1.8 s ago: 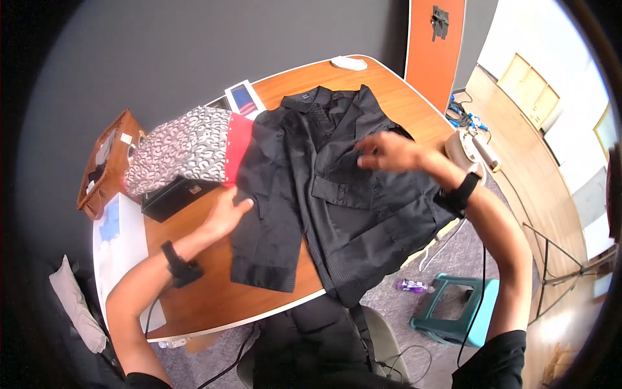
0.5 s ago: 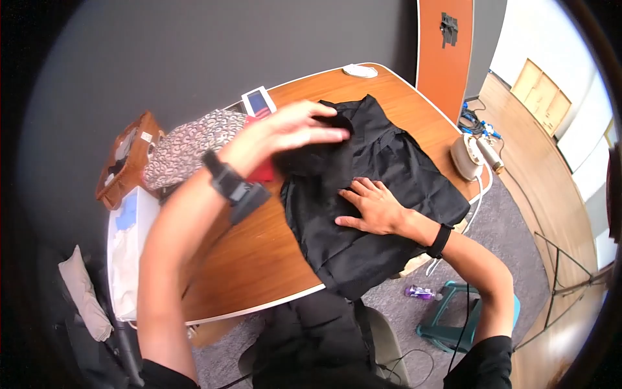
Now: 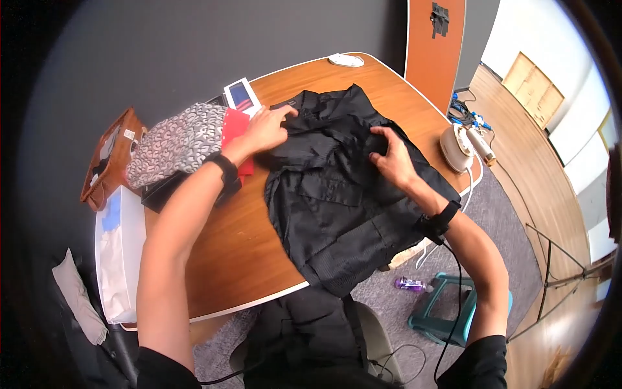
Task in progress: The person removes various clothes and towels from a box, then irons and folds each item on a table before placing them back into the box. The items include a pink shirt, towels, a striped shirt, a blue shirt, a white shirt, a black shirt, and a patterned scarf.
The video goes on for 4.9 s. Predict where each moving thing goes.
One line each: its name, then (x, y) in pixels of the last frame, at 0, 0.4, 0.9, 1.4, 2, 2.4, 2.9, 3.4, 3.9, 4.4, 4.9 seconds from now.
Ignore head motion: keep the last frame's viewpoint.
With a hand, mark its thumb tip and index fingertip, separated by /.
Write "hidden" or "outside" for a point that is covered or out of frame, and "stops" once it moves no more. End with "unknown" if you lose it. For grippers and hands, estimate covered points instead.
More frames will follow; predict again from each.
black button-up shirt: (345, 190) (342, 188) (352, 190) (352, 201) (362, 218) (350, 217) (336, 181) (338, 182) (332, 183) (330, 186) (341, 190)
left hand: (278, 129)/(290, 108) (260, 133)/(276, 113) (315, 297)/(346, 270) (326, 288)/(349, 275) (314, 301)/(334, 290) (282, 242)/(298, 238) (286, 192)/(281, 195) (291, 185)/(284, 138) (240, 185)/(236, 161) (284, 254)/(289, 222) (300, 283)/(316, 265)
right hand: (373, 153)/(376, 129) (399, 138)/(395, 124) (451, 215)/(459, 206) (448, 209)/(447, 202) (470, 266)/(466, 246) (517, 173)/(484, 166) (402, 176)/(406, 157) (400, 196)/(409, 176) (412, 209)/(413, 193) (398, 227)/(402, 206) (430, 215)/(439, 200)

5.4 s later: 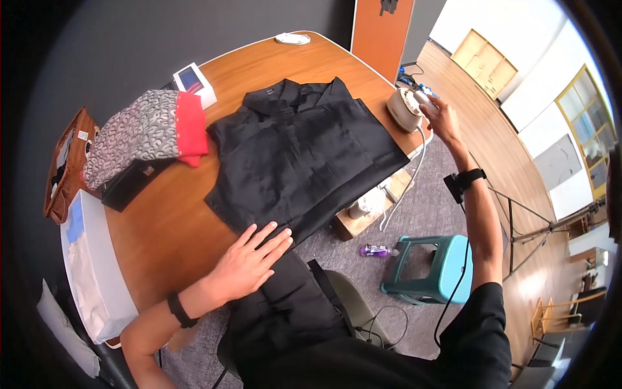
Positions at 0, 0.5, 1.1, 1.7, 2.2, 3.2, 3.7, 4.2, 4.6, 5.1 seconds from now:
black button-up shirt: (299, 158) (292, 159) (279, 165) (287, 162) (287, 155) (288, 160) (286, 156) (291, 158) (279, 162) (286, 152)
beige handheld steam iron: (406, 109) (404, 137) (340, 184) (400, 153) (367, 126) (303, 113) (306, 118) (307, 122) (290, 128) (336, 103)
left hand: (271, 274)/(289, 240) (273, 251)/(288, 233) (263, 258)/(276, 244) (270, 257)/(286, 240) (269, 224)/(280, 188) (246, 157)/(247, 121) (225, 132)/(235, 108) (228, 141)/(227, 120) (256, 186)/(272, 155) unknown
right hand: (420, 106)/(426, 97) (436, 150)/(442, 129) (379, 196)/(379, 168) (425, 159)/(432, 141) (392, 128)/(396, 108) (327, 106)/(330, 83) (322, 106)/(326, 88) (326, 115)/(331, 98) (308, 119)/(307, 98) (355, 95)/(357, 82)

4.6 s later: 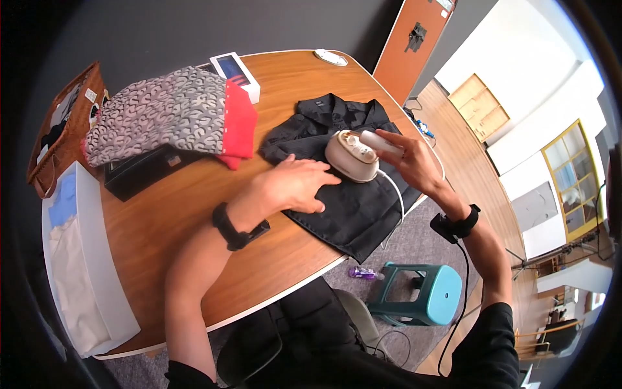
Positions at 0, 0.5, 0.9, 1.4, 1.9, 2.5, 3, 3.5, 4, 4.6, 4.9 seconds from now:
black button-up shirt: (342, 187) (344, 177) (345, 170) (338, 167) (348, 170) (349, 173) (348, 162) (371, 190) (365, 185) (361, 182) (361, 181)
beige handheld steam iron: (354, 156) (385, 139) (402, 136) (410, 151) (435, 169) (444, 160) (435, 153) (427, 170) (444, 175) (414, 150) (422, 154)
right hand: (380, 154)/(378, 133) (406, 137)/(407, 125) (420, 132)/(424, 123) (431, 155)/(437, 142) (453, 172)/(458, 165) (461, 163)/(467, 156) (458, 162)/(463, 148) (448, 176)/(451, 159) (460, 180)/(465, 167) (432, 153)/(436, 140) (439, 157)/(443, 144)

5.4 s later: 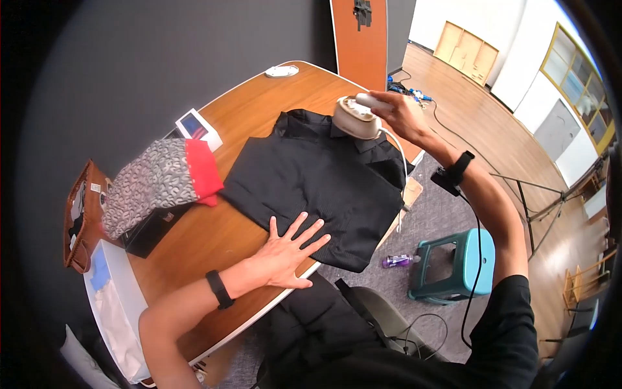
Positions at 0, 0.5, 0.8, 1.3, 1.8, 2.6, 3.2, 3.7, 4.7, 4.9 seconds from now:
black button-up shirt: (319, 187) (319, 189) (315, 189) (314, 190) (320, 190) (335, 188) (323, 207) (321, 206) (316, 193) (312, 194)
beige handheld steam iron: (358, 117) (366, 118) (390, 111) stops
left hand: (307, 284)/(327, 237) (307, 284)/(324, 238) (307, 286)/(322, 240) (274, 253)/(294, 227) (303, 258)/(321, 234) (243, 233)/(258, 223) (239, 226)/(246, 224) (254, 255)/(247, 237) (236, 199)/(231, 201) (240, 198)/(235, 197)
right hand: (374, 111)/(372, 95) (378, 108)/(377, 96) (401, 103)/(402, 92) (400, 186)/(389, 166) (366, 255)/(359, 233) (402, 244)/(397, 225) (413, 197)/(406, 205) (414, 194)/(408, 202) (398, 188)/(392, 163) (393, 185)/(393, 161)

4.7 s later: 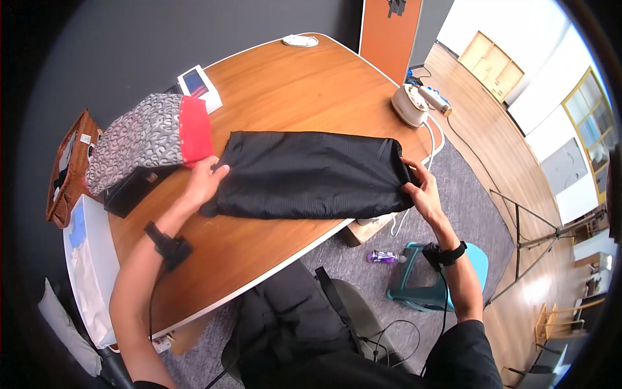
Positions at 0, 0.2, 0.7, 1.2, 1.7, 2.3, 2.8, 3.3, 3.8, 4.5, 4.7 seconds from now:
black button-up shirt: (313, 175) (309, 176) (310, 184) (316, 184) (311, 187) (312, 187) (308, 187) (300, 194) (307, 205) (324, 225) (320, 207)
left hand: (225, 167)/(219, 169) (228, 168)/(224, 165) (234, 210)/(227, 176) (298, 211)/(301, 175) (256, 220)/(249, 180) (285, 183)/(279, 150) (249, 183)/(240, 155) (319, 244)/(315, 198) (293, 220)/(304, 196) (262, 190)/(279, 160) (245, 152)/(265, 142)
right hand: (403, 187)/(401, 159) (398, 183)/(403, 157) (393, 197)/(394, 171) (306, 200)/(307, 173) (362, 223)/(373, 189) (345, 171)/(358, 145) (363, 177)/(382, 151) (355, 238)/(349, 201) (332, 275)/(339, 238) (386, 179)/(376, 134) (379, 154)/(374, 110)

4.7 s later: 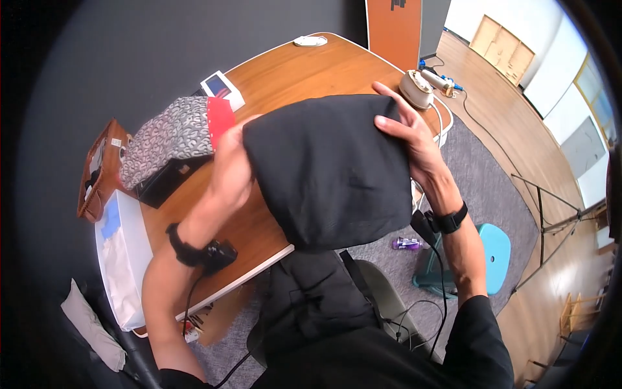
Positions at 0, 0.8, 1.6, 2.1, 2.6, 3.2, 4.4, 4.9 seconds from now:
black button-up shirt: (330, 170) (307, 165) (308, 168) (307, 172) (306, 175) (309, 179) (321, 166) (315, 168)
left hand: (266, 128)/(282, 120) (273, 149)/(257, 153) (282, 186)/(287, 167) (284, 207)/(289, 192) (269, 198)/(262, 185) (309, 190)/(290, 149) (278, 133)/(276, 126) (298, 137)/(290, 117)
right hand: (375, 122)/(371, 90) (331, 133)/(328, 137) (339, 151)/(335, 151) (347, 169)/(346, 151) (352, 178)/(352, 142) (302, 170)/(302, 140) (345, 113)/(343, 114) (320, 124)/(326, 107)

